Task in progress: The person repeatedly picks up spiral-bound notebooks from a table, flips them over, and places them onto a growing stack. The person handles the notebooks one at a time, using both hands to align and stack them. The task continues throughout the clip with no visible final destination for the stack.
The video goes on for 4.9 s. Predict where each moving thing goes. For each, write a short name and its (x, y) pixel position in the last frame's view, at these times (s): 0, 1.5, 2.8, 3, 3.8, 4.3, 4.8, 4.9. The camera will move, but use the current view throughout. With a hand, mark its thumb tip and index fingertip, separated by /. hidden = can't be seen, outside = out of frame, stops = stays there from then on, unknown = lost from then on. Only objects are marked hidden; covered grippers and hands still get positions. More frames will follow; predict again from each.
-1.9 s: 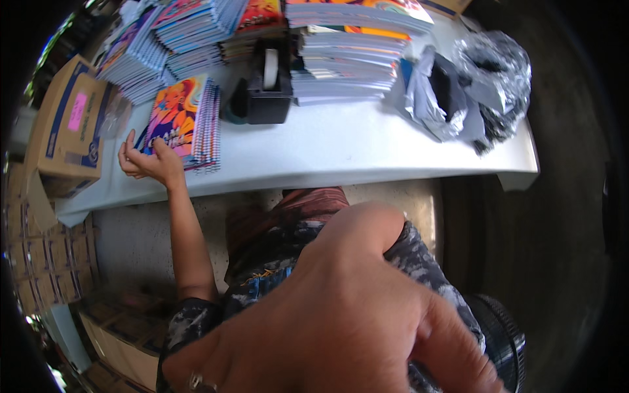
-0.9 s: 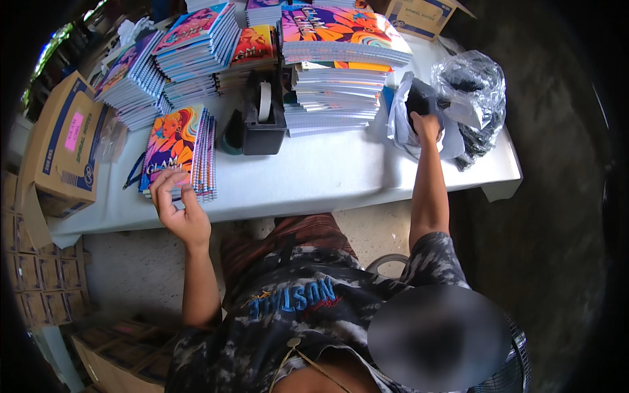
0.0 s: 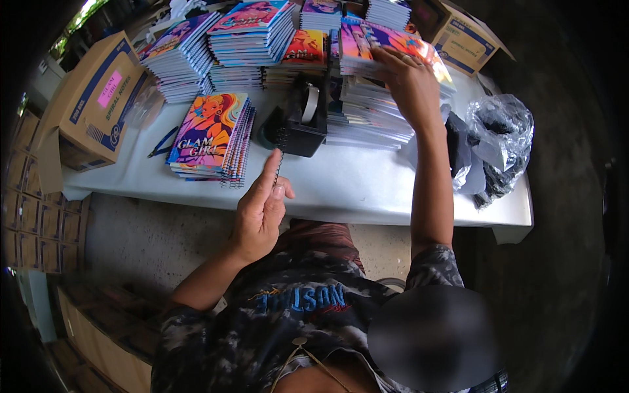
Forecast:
colorful Glam Girl notebook: (391, 47) (322, 155) (322, 161) (321, 163) (317, 162) (317, 163) (313, 163) (311, 164)
black spiral binding coil: (279, 160) (246, 168) (239, 167) (249, 178) (247, 170) (236, 155) hidden hidden
left hand: (276, 191)/(274, 154) (261, 145)/(258, 125) (258, 129)/(258, 158) (246, 171)/(258, 177) (240, 172)/(247, 177) (256, 136)/(256, 152) (261, 137)/(263, 124) (262, 143)/(263, 130)
right hand: (383, 70)/(379, 51) (348, 166)/(350, 149) (351, 173)/(349, 159) (350, 173)/(349, 157) (348, 168)/(348, 152) (347, 172)/(345, 157) (343, 175)/(340, 161) (342, 175)/(338, 162)

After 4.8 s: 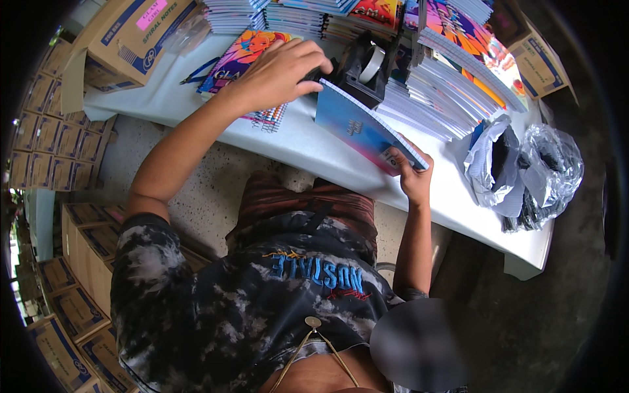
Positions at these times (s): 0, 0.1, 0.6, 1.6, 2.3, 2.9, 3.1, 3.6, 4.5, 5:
colorful Glam Girl notebook: (366, 128) (364, 127) (352, 136) (328, 149) (319, 144) (318, 148) (320, 135) (313, 121) (317, 139) (295, 60)
black spiral binding coil: hidden hidden hidden (285, 110) (277, 94) (283, 103) (296, 104) (316, 113) (327, 117) (327, 121)
left hand: (317, 83)/(323, 69) (315, 89)/(320, 76) (326, 150)/(324, 93) (315, 181)/(313, 129) (329, 146)/(308, 65) (335, 185)/(336, 114) (344, 196)/(352, 120) (320, 222)/(344, 178) (307, 121)/(314, 109) (207, 61)/(202, 51)
right hand: (392, 151)/(393, 136) (391, 151)/(391, 135) (384, 162)/(376, 140) (354, 168)/(345, 146) (344, 166)/(335, 137) (337, 168)/(328, 138) (341, 167)/(334, 137) (332, 150)/(334, 123) (327, 130)/(334, 128) (376, 54)/(398, 43)

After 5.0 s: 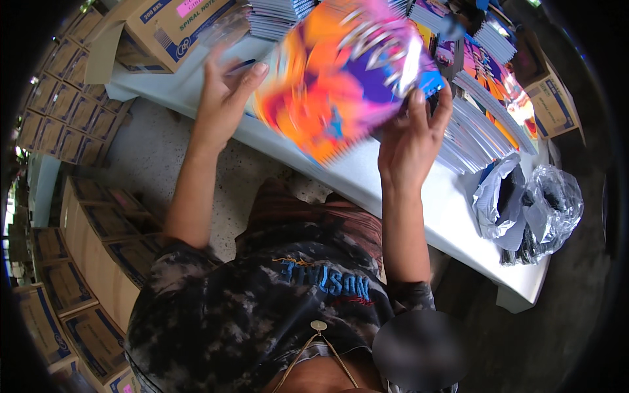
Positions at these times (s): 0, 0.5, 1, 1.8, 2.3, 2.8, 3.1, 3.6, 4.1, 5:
colorful Glam Girl notebook: (344, 79) (285, 75) (292, 73) (298, 73) stops
colorful Glam Girl notebook: (496, 84) (496, 84) (496, 84) (496, 84) (496, 84) (496, 84) (496, 84) (496, 84) (499, 85) (393, 165)
black spiral binding coil: (362, 140) (308, 97) (314, 90) (326, 90) stops
black spiral binding coil: hidden hidden hidden hidden hidden (519, 185) (510, 182) (508, 196) (361, 129) (321, 130)
left hand: (262, 61)/(255, 50) (270, 108)/(244, 97) (297, 114)/(282, 96) (320, 132)/(319, 125) (326, 145)/(328, 138) (328, 148)/(329, 141) (340, 160)/(342, 154) (362, 187)/(369, 163) (362, 149)/(374, 118) (359, 164)/(361, 151)
right hand: (420, 89)/(437, 80) (328, 81)/(345, 69) (368, 131)/(369, 110) (495, 197)/(499, 201) (490, 191)/(498, 196) (524, 193)/(528, 190) (507, 185)/(509, 183) (506, 194)/(514, 189) (497, 111)/(502, 96) (423, 178)/(427, 168)

